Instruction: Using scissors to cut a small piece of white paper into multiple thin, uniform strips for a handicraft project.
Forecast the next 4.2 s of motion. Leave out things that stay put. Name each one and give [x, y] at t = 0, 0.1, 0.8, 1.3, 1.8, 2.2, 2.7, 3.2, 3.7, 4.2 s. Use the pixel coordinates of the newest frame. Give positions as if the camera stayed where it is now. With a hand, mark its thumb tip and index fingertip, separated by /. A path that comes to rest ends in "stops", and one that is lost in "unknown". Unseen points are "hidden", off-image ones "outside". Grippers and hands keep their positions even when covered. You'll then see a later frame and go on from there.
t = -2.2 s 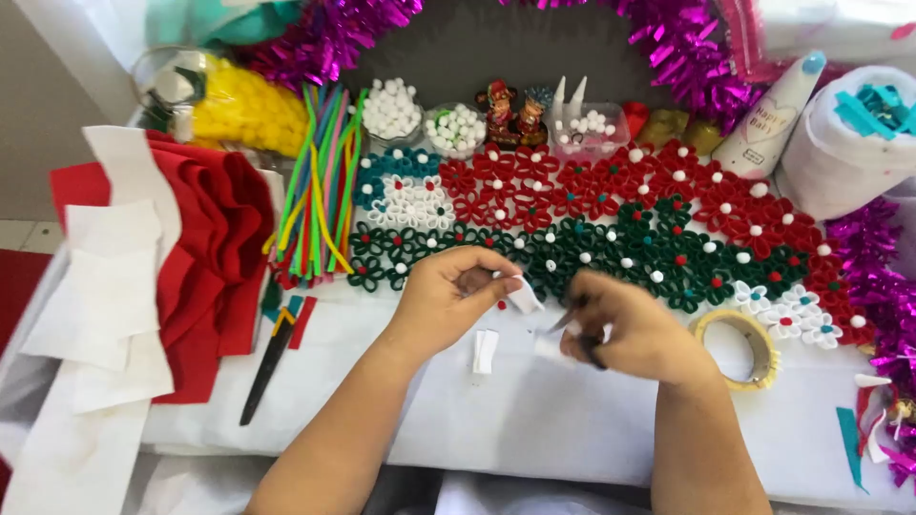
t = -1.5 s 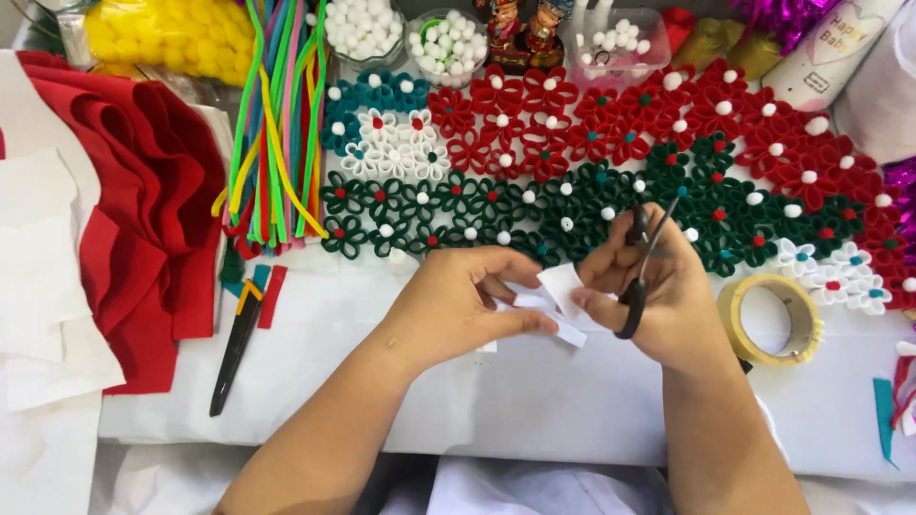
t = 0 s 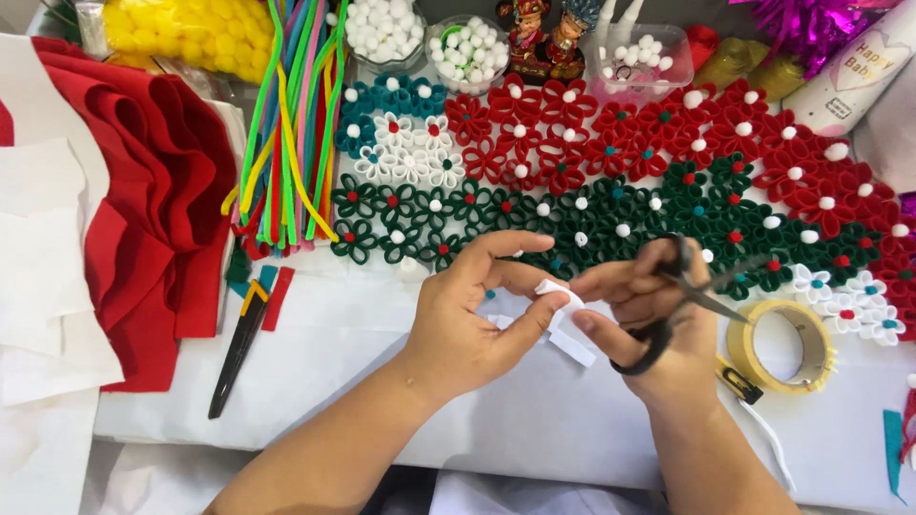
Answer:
black-handled scissors: [676, 298] [664, 297] [661, 306] [652, 317] [648, 314] [650, 313] [561, 364] stops
small white strip: [558, 300] [560, 296] [574, 295] [571, 290] [567, 298] [564, 298] [516, 258] [527, 264] [545, 282] [543, 291]
left hand: [562, 300]/[543, 243] [563, 307]/[539, 249] [571, 309]/[573, 319] [570, 309]/[577, 298] [566, 305]/[556, 328] [564, 306]/[578, 286] [516, 261]/[512, 221] [528, 277]/[527, 228] [540, 298]/[545, 251] [541, 308]/[543, 263]
right hand: [577, 314]/[642, 275] [568, 313]/[625, 280] [572, 323]/[624, 289] [553, 325]/[619, 292] [556, 323]/[617, 293] [556, 324]/[616, 293] [567, 411]/[510, 396] [570, 403]/[515, 403] [587, 415]/[523, 396] [559, 403]/[550, 406]

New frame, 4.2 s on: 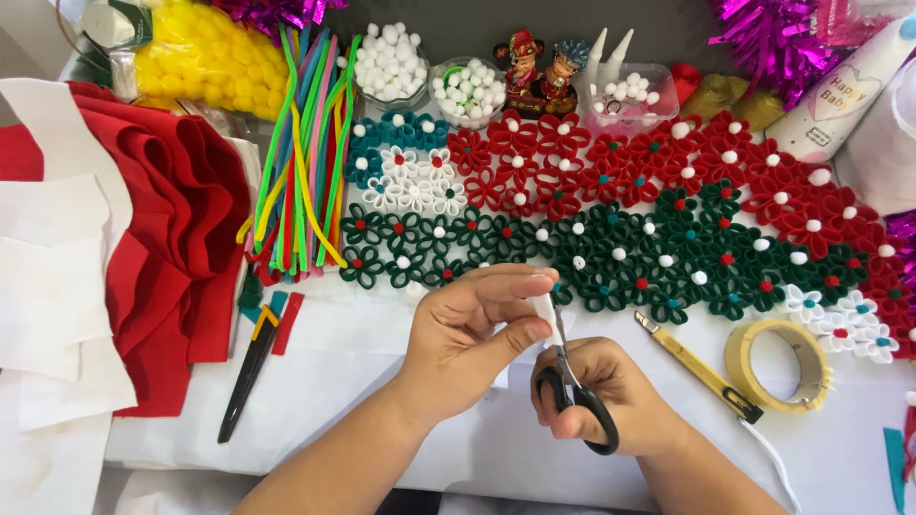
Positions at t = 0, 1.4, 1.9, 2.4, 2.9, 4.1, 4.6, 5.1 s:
black-handled scissors: [570, 383] [676, 327] [661, 332] [623, 329] [604, 340] [616, 368] [608, 402] [608, 401]
small white strip: [545, 315] [569, 326] [574, 336] [548, 302] [546, 305] [534, 292] [551, 338] [552, 346]
left hand: [544, 330]/[545, 288] [568, 357]/[534, 291] [589, 372]/[571, 288] [554, 310]/[545, 284] [565, 326]/[540, 293] [539, 301]/[542, 259] [556, 344]/[575, 315] [557, 355]/[578, 327]
right hand: [564, 422]/[555, 427] [590, 348]/[640, 308] [579, 345]/[633, 315] [576, 360]/[631, 342] [563, 376]/[641, 358] [578, 405]/[633, 371] [593, 457]/[637, 413] [593, 452]/[657, 414]

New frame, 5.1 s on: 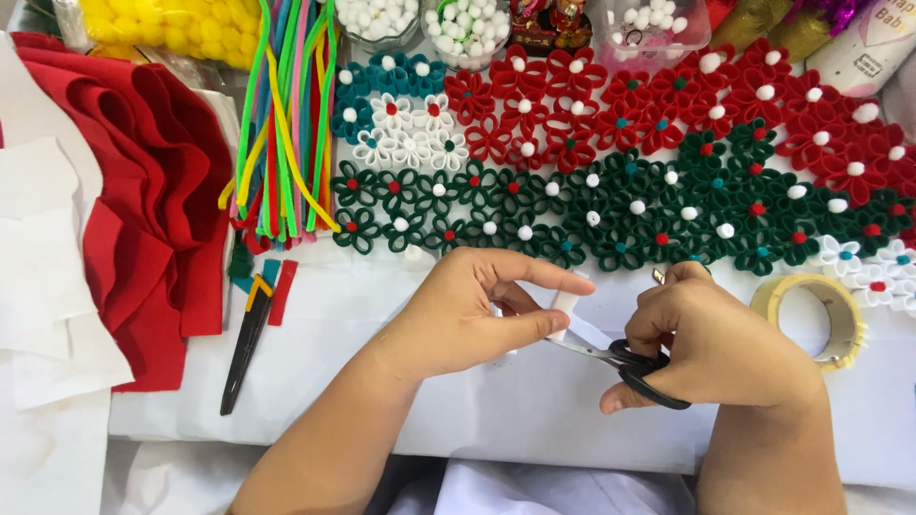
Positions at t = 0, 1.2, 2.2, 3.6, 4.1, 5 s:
black-handled scissors: [621, 363] [697, 308] [597, 307] [708, 290] [643, 370] [579, 419]
small white strip: [563, 310] [589, 287] [561, 275] [590, 294] [580, 346] [580, 346]
folded white strip: [512, 339] [512, 339] [512, 339] [512, 339] [512, 339] [537, 304]
left hand: [567, 320]/[590, 289] [587, 304]/[584, 286] [562, 292]/[557, 274] [564, 278]/[566, 238] [535, 284]/[537, 251] [540, 317]/[551, 291]
right hand: [604, 415]/[673, 377] [602, 309]/[678, 271] [569, 314]/[618, 319] [610, 296]/[681, 265] [664, 426]/[615, 336] [613, 456]/[583, 386]

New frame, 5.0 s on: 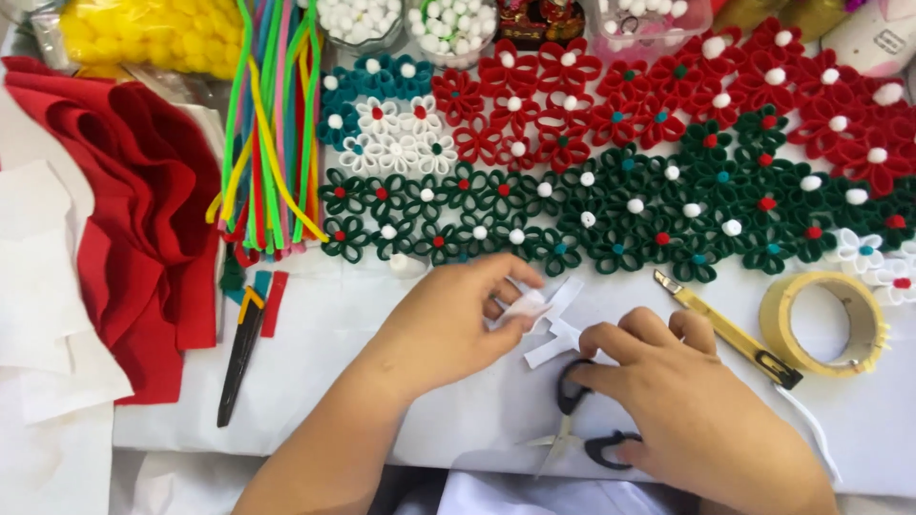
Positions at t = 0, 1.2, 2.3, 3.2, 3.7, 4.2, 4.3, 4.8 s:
black-handled scissors: [575, 423] [566, 430] [566, 430] [566, 430] [566, 430] [566, 430] [566, 430] [555, 440]
white rectangular sheet: [32, 222] [32, 222] [32, 222] [32, 222] [40, 241] [14, 265] [52, 266] [375, 410]
folded white strip: [524, 308] [505, 309] [527, 299] [532, 335] stops
left hand: [528, 321]/[541, 294] [507, 325]/[515, 286] [534, 312]/[529, 281] [401, 284]/[368, 226] [75, 291]/[26, 285] outside outside [359, 497]/[333, 489]
right hand: [613, 462]/[581, 389] [570, 313]/[563, 287] [558, 326]/[592, 306] [564, 303]/[585, 307] [567, 292]/[597, 295] [622, 448]/[586, 391] [622, 455]/[585, 389] [590, 473]/[566, 399]

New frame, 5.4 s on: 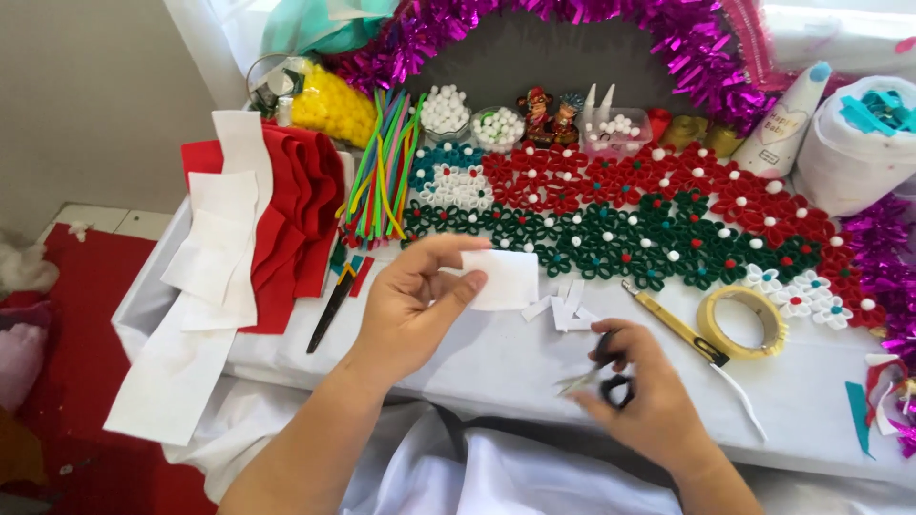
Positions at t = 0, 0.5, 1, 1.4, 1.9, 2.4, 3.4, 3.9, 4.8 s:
black-handled scissors: [601, 373] [672, 208] [646, 221] [656, 235] [661, 238] [662, 235] [648, 234] [655, 240] [658, 234]
white rectangular sheet: [499, 279] [562, 226] [570, 235] [575, 242] [580, 256] [573, 247] [570, 249] [579, 247] [572, 239]
left hand: [479, 280]/[482, 252] [572, 220]/[540, 227] [572, 243]/[544, 224] [570, 243]/[551, 224] [568, 248]/[549, 226] [563, 237]/[547, 214] [562, 236]/[540, 215] [567, 247]/[551, 216] [560, 239]/[543, 248]
right hand: [572, 395]/[605, 355] [617, 226]/[631, 212] [583, 241]/[631, 220] [588, 250]/[633, 229] [594, 250]/[636, 236] [592, 243]/[634, 231] [575, 247]/[621, 233] [582, 249]/[631, 238] [573, 252]/[626, 233]

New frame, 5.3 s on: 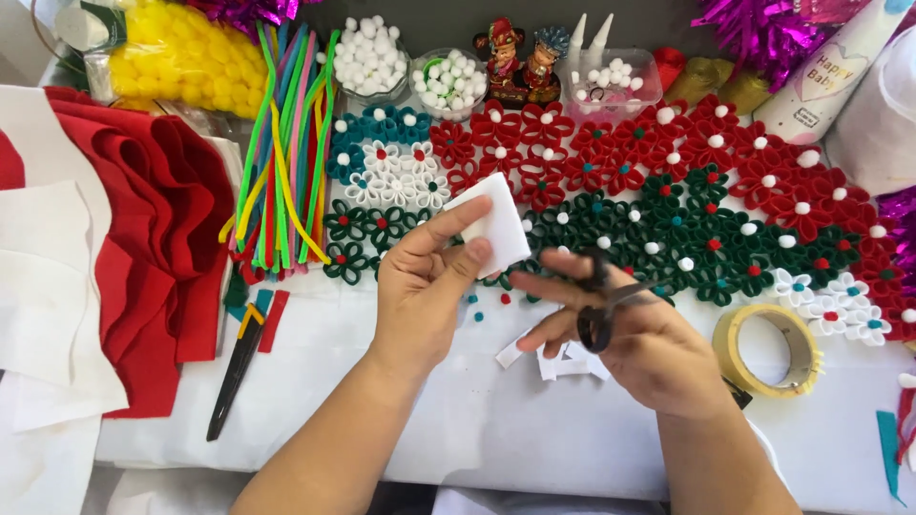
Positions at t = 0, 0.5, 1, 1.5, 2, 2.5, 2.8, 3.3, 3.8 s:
black-handled scissors: [604, 300] [658, 284] [663, 287] [650, 281] [642, 278] [638, 278] [621, 310] [584, 348] [581, 342]
white rectangular sheet: [491, 225] [556, 276] [563, 304] [553, 279] [555, 280] [561, 276] [525, 252] [523, 250] [534, 260]
left hand: [484, 248]/[483, 204] [553, 306]/[503, 262] [558, 303]/[508, 277] [551, 290]/[562, 267] [544, 288]/[553, 257] [543, 294]/[556, 278] [520, 277]/[514, 229] [518, 272]/[513, 222] [526, 286]/[521, 237]
right hand: [606, 337]/[552, 259] [577, 298]/[642, 260] [586, 301]/[642, 260] [573, 308]/[641, 257] [576, 304]/[628, 250] [572, 302]/[629, 249] [636, 356]/[558, 299] [616, 383]/[519, 366] [602, 371]/[568, 405]

